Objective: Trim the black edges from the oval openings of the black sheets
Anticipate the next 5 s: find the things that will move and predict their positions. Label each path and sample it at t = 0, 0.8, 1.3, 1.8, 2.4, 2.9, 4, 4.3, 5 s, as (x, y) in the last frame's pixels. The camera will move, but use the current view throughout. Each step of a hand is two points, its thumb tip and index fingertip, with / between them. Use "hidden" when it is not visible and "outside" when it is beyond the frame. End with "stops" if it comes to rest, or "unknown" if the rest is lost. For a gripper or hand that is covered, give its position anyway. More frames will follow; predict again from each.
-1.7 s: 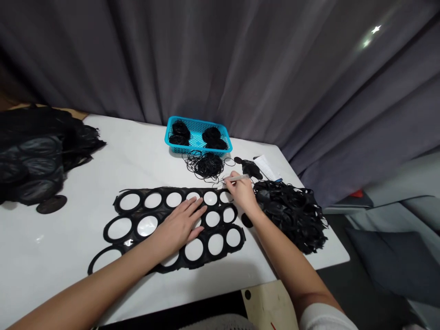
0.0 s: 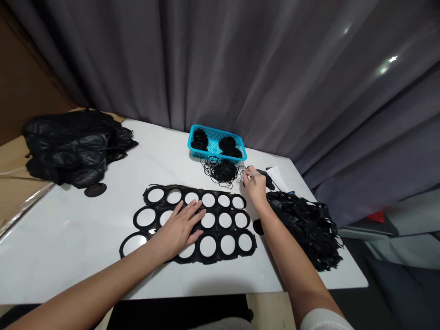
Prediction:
white-handled trimming tool: (250, 174) (205, 202) (227, 167) (189, 199) (188, 200) (198, 177) (167, 205) (186, 166) (240, 208)
left hand: (201, 229)/(207, 212) (188, 230)/(190, 211) (186, 231)/(189, 211) (172, 231)/(172, 210) (172, 232)/(172, 210) (172, 231)/(172, 211) (159, 233)/(158, 213) (158, 232)/(158, 215) (217, 218)/(225, 196)
right hand: (240, 173)/(238, 178) (192, 207)/(193, 210) (216, 168)/(217, 173) (175, 206)/(175, 209) (174, 206)/(173, 208) (193, 178)/(191, 183) (153, 210)/(154, 214) (182, 166)/(180, 171) (223, 214)/(228, 213)

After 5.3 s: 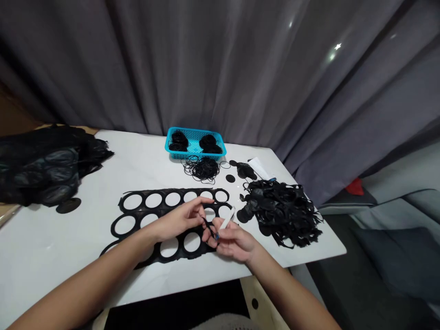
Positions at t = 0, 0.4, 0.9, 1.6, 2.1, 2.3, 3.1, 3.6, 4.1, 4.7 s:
white-handled trimming tool: (225, 221) (231, 206) (226, 217) (233, 184) (246, 187) (262, 191) (245, 213) (265, 182) (232, 198) (233, 201)
thin black trimmed loop: hidden hidden hidden hidden hidden hidden hidden hidden (207, 209) (202, 223)
left hand: (205, 219)/(216, 202) (202, 247)/(211, 233) (202, 250)/(211, 233) (194, 251)/(202, 236) (226, 262)/(236, 243) (233, 268)/(248, 253) (226, 248)/(229, 230) (224, 251)/(230, 231) (204, 220)/(203, 205) (196, 215)/(204, 221)
right hand: (220, 232)/(221, 231) (215, 211)/(223, 215) (211, 222)/(214, 228) (215, 191)/(224, 192) (249, 185)/(250, 179) (263, 190)/(266, 187) (229, 217)/(230, 222) (255, 180)/(253, 182) (217, 206)/(224, 207) (216, 209)/(225, 211)

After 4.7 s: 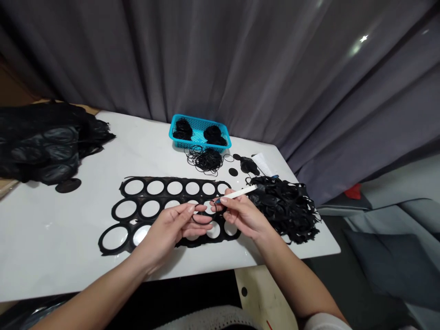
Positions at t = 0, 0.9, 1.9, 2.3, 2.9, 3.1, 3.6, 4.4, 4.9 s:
white-handled trimming tool: (237, 193) (245, 195) (267, 201) (263, 213) (271, 213) (253, 207) (212, 204) (212, 182) (188, 208)
thin black trimmed loop: (204, 213) (212, 210) (196, 226) (195, 224) (201, 153) hidden hidden hidden hidden
left hand: (200, 204)/(206, 211) (210, 215)/(207, 218) (205, 212)/(197, 221) (201, 211)/(195, 216) (203, 159)/(205, 155) (194, 199)/(195, 197) (186, 237)/(193, 219) (181, 240)/(186, 221) (169, 244)/(170, 223)
right hand: (219, 200)/(228, 202) (227, 201)/(236, 206) (246, 200)/(254, 207) (241, 204)/(243, 211) (248, 203)/(249, 209) (231, 205)/(234, 211) (196, 213)/(196, 216) (199, 185)/(202, 190) (174, 218)/(177, 220)

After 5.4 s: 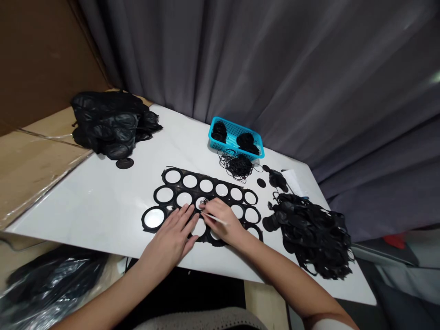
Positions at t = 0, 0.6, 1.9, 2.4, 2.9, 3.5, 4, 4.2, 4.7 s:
white-handled trimming tool: (215, 218) (210, 193) (195, 184) (181, 197) (186, 193) (194, 199) (202, 228) (202, 235) (209, 236)
small bunch of black edge trimmings: hidden hidden hidden (161, 199) (171, 183) (169, 213) (181, 237) (182, 244) (182, 243)
left hand: (195, 232)/(199, 214) (184, 234)/(183, 214) (172, 232)/(170, 211) (166, 231)/(165, 211) (165, 230)/(166, 212) (166, 214)/(169, 185) (183, 233)/(191, 212) (182, 243)/(196, 223) (178, 235)/(187, 206)
right hand: (201, 216)/(201, 222) (193, 200)/(200, 203) (178, 189)/(183, 193) (165, 205)/(171, 208) (179, 184)/(176, 188) (171, 214)/(187, 210) (190, 244)/(196, 236) (192, 253)/(198, 245) (198, 255)/(204, 247)

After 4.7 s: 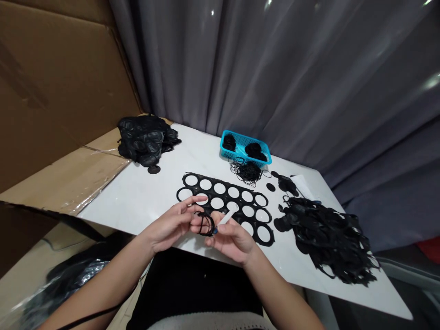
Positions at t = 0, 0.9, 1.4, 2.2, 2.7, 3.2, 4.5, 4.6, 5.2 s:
white-handled trimming tool: (225, 218) (233, 213) (232, 208) (210, 202) (196, 217) (223, 179) (232, 194) (244, 192) (233, 226)
small bunch of black edge trimmings: (205, 224) (202, 212) (221, 210) hidden hidden hidden hidden hidden hidden
left hand: (201, 217)/(207, 198) (203, 198)/(205, 184) (202, 198)/(200, 194) (172, 238)/(178, 225) (172, 241)/(177, 227) (171, 238)/(174, 227) (187, 241)/(194, 229) (187, 239)/(193, 229) (204, 244)/(212, 232)
right hand: (218, 229)/(221, 228) (218, 219)/(224, 221) (226, 207)/(231, 209) (190, 210)/(195, 213) (181, 221)/(183, 227) (214, 177)/(215, 182) (224, 192)/(224, 198) (232, 188)/(233, 195) (217, 228)/(220, 233)

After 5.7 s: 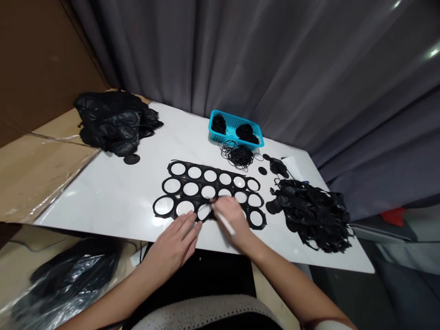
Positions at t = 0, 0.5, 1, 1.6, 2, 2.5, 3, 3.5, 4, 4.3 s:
white-handled trimming tool: (224, 221) (264, 195) (274, 191) (243, 217) (251, 196) (253, 211) (243, 215) (242, 217) (283, 188) (277, 200)
left hand: (194, 236)/(202, 224) (210, 226)/(210, 225) (207, 226)/(210, 211) (209, 232)/(219, 221) (223, 216)/(223, 196) (231, 202)/(236, 191) (215, 237)/(221, 224) (214, 234)/(222, 223) (216, 231)/(222, 223) (234, 234)/(240, 220)
right hand: (218, 209)/(214, 213) (242, 191)/(248, 198) (252, 186)/(256, 194) (225, 218)/(228, 224) (230, 203)/(238, 206) (245, 219)/(247, 218) (225, 217)/(229, 222) (225, 219)/(227, 225) (263, 183)/(269, 191) (257, 202)/(263, 207)

